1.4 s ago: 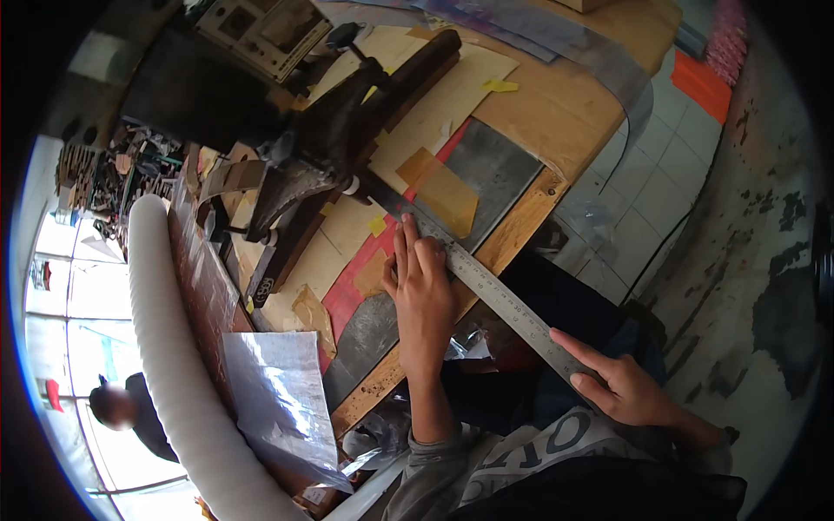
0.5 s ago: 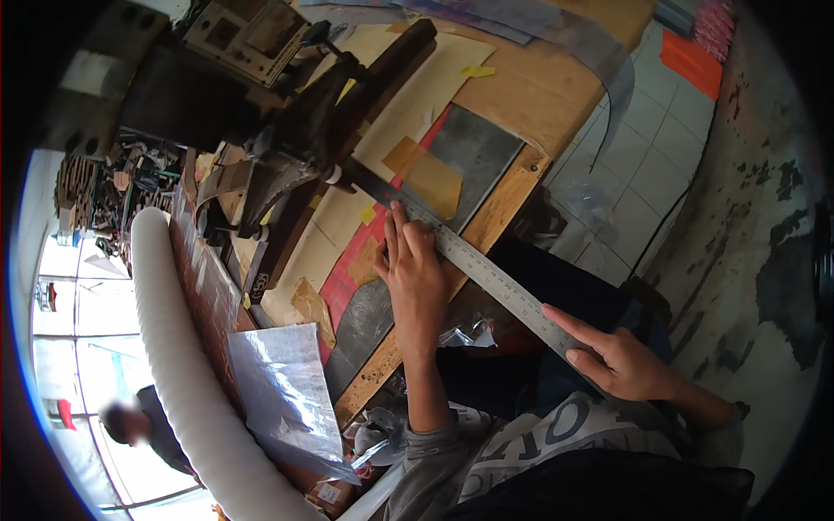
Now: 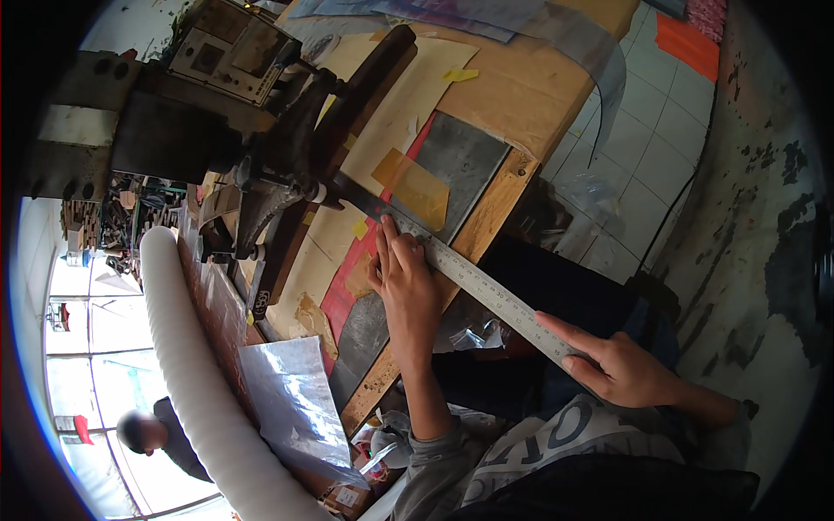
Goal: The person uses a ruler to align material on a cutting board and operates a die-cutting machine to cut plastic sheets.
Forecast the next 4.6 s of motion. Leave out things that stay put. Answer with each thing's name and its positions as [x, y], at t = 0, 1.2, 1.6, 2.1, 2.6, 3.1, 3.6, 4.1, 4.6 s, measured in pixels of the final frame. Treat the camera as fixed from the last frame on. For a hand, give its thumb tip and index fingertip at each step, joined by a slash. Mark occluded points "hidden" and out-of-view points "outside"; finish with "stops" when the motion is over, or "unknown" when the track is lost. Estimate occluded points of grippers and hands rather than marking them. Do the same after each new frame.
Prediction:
long steel ruler: [485, 289] [483, 289] [484, 289] [483, 288] [484, 289] [489, 288] [486, 280] [445, 277] [446, 238]
small metal block: hidden hidden hidden hidden hidden hidden [406, 259] [268, 324] [215, 285]
small black hand tool: hidden hidden hidden hidden hidden hidden hidden [505, 307] [459, 215]
right hand: [567, 366]/[545, 309] [571, 373]/[548, 314] [572, 375]/[548, 317] [571, 373]/[548, 314] [572, 373]/[548, 315] [572, 371]/[550, 313] [565, 341]/[545, 280] [495, 330]/[464, 296] [444, 232]/[422, 215]

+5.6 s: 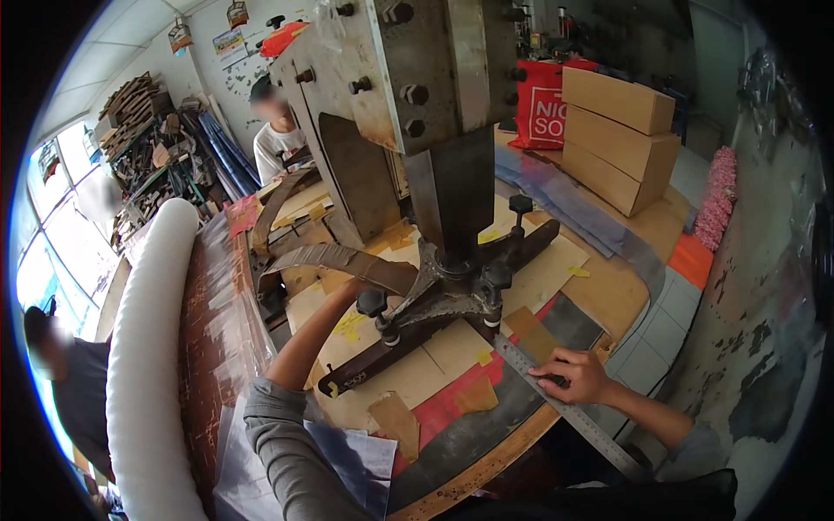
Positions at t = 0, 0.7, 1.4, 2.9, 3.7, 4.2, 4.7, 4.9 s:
left hand: [395, 291]/[409, 275] [398, 311]/[412, 297] [403, 322]/[414, 308] [402, 330]/[409, 318] stops

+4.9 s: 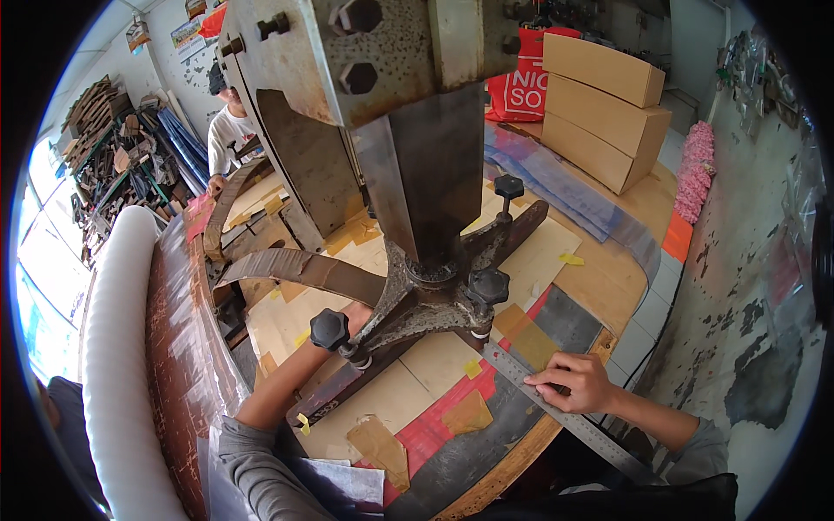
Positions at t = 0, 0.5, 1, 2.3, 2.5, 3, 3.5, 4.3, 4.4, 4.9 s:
long steel ruler: [536, 389] [539, 378] [556, 371] [570, 380] [569, 382] [578, 385] [580, 387] [574, 388] [573, 389] [580, 386]
left hand: [375, 331]/[378, 321] [397, 324]/[400, 312] [420, 324]/[423, 294] [421, 306]/[421, 304] [424, 305]/[424, 304] stops
right hand: [539, 388]/[532, 382] [546, 399]/[531, 374] [564, 391]/[550, 368] [570, 403]/[567, 375] [570, 402]/[567, 375] [575, 403]/[576, 383] [578, 406]/[577, 384] [569, 405]/[569, 381] [567, 406]/[566, 382] [578, 404]/[576, 379]

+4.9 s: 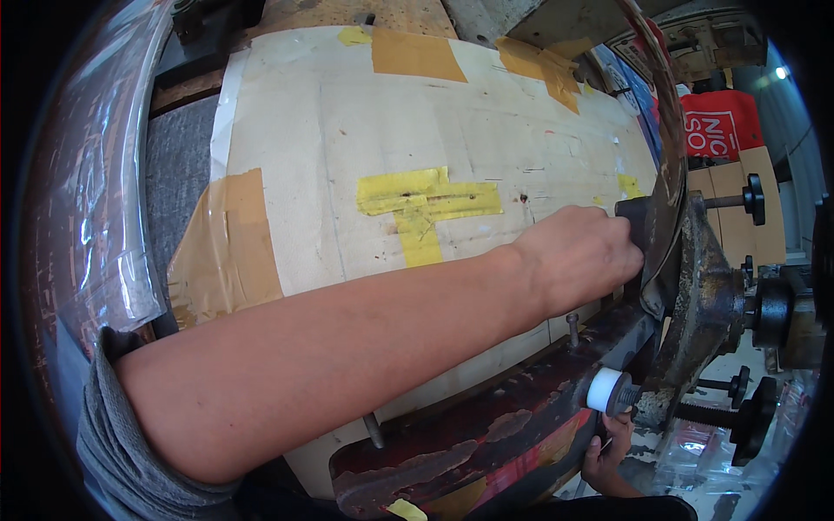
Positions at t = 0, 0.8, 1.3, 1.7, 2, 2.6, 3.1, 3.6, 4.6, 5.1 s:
long steel ruler: [599, 426] [599, 424] [601, 414] [590, 384] [571, 378] [547, 363] [545, 347] [537, 360] [652, 324] [651, 183]
small black hand tool: hidden hidden hidden [600, 430] [592, 427] [583, 409] [577, 399] [624, 379] [679, 349] hidden
left hand: [599, 271]/[595, 270] [591, 264]/[588, 263] [585, 268]/[579, 272] [547, 237]/[540, 237] [520, 234]/[524, 222] [429, 176]/[461, 169] outside [490, 461]/[555, 449] [473, 474]/[529, 445] [475, 484]/[517, 453]
right hand: [588, 440]/[599, 417] [587, 440]/[600, 413] [592, 436]/[606, 409] [590, 425]/[600, 399] [583, 422]/[594, 400] [577, 411]/[587, 388] [574, 408]/[588, 373] [550, 415]/[582, 359] [673, 353]/[690, 326] [667, 204]/[675, 186]

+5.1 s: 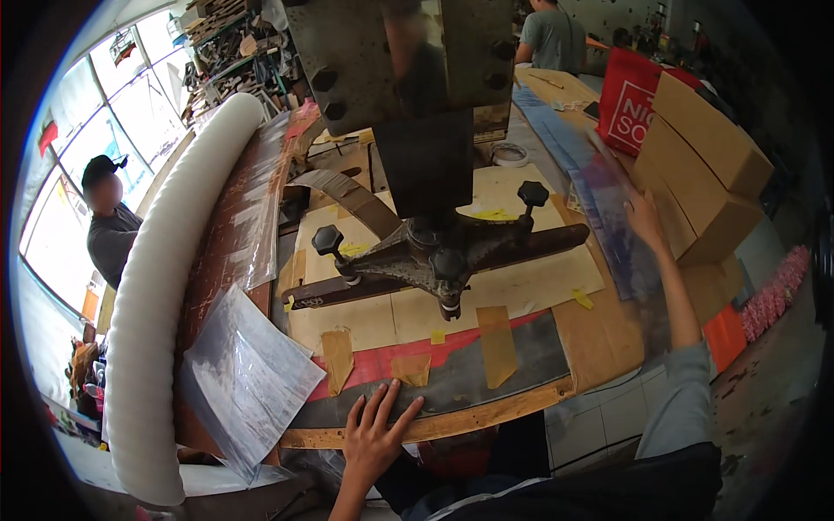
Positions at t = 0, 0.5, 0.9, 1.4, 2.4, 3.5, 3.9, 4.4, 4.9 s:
long steel ruler: [633, 202] [656, 263] stops
long clear plastic strip: [623, 228] [623, 228] [629, 254] [616, 303] [599, 377] [609, 371] [542, 409] [582, 379] [604, 423]
left hand: [394, 427]/[418, 400] [389, 425]/[412, 396] [405, 435]/[422, 421] [457, 462]/[471, 458] [520, 461]/[524, 444] [536, 389]/[536, 353] [476, 419]/[476, 401] [524, 371]/[554, 352] [555, 412]/[584, 404]
right hand: [626, 209]/[628, 187] [643, 294]/[671, 276] [640, 292]/[667, 273] [650, 324]/[645, 315] [640, 371]/[619, 354] [611, 360]/[597, 323] [547, 395]/[539, 375] [611, 346]/[602, 297] [620, 402]/[626, 379]

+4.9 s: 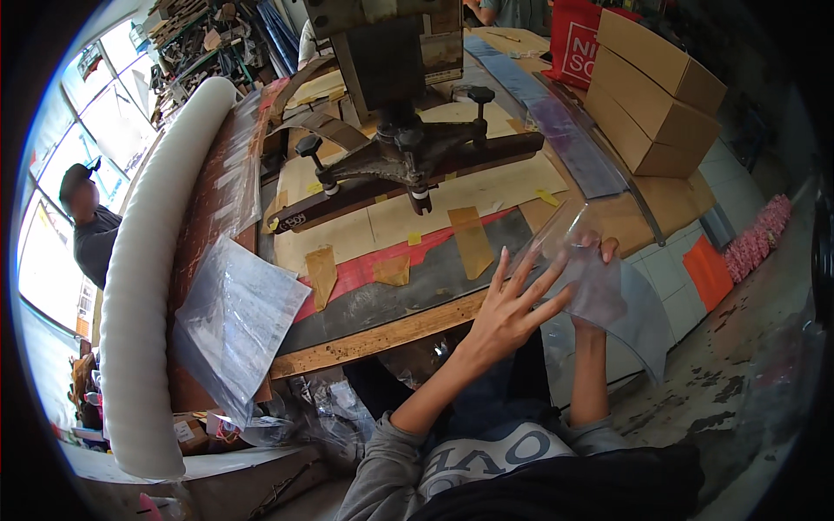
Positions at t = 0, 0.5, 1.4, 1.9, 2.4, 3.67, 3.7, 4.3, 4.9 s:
long clear plastic strip: [586, 267] [597, 251] [656, 303] [714, 253] [637, 127] [584, 163] stops
clear plastic sheet piece: [545, 247] [542, 286] [459, 257] [309, 444] [261, 458] [482, 317] [478, 316] [470, 306] [459, 290]
left hand: [542, 302]/[568, 286] [555, 268]/[552, 239] [435, 269]/[458, 250] [257, 460]/[260, 455] [238, 472]/[240, 474] [464, 329]/[445, 264] [461, 323]/[451, 264] [448, 284]/[430, 253] [448, 266]/[418, 233]
right hand: [603, 276]/[605, 257] [589, 244]/[597, 233] [690, 277]/[679, 277] [783, 162]/[777, 149] [581, 10]/[589, 8] [501, 369]/[492, 348] [503, 375]/[495, 360] [503, 385]/[502, 385] [508, 337]/[495, 334]

